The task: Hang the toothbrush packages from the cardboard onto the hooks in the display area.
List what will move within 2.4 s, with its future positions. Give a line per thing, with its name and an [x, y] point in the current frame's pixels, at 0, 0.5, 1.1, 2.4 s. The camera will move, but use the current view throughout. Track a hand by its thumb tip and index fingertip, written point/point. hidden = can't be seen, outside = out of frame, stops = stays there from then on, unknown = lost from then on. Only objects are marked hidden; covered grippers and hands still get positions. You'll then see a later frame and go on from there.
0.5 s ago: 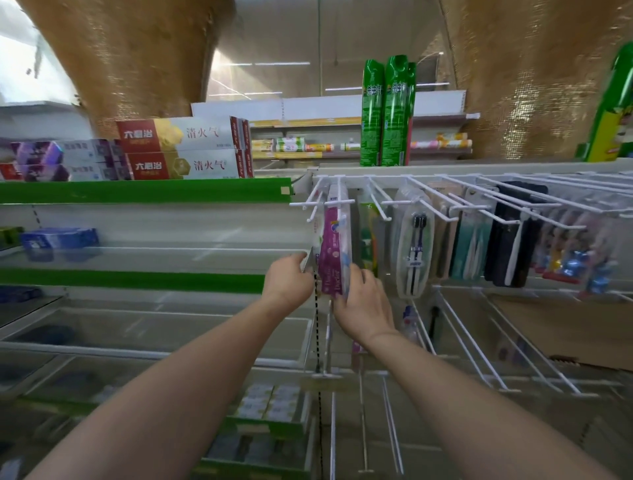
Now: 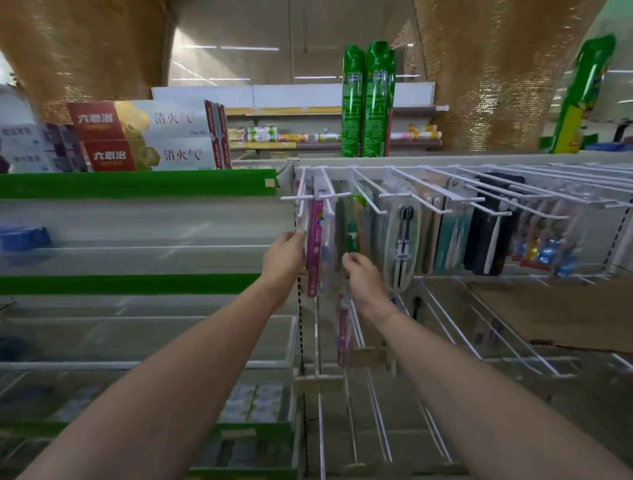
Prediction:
left hand: [299, 233]/[308, 239] [308, 215]/[331, 225] [310, 220]/[333, 226] [310, 220]/[328, 226]
right hand: [342, 251]/[341, 252] [341, 215]/[317, 228] [341, 222]/[314, 229] [339, 211]/[316, 221]

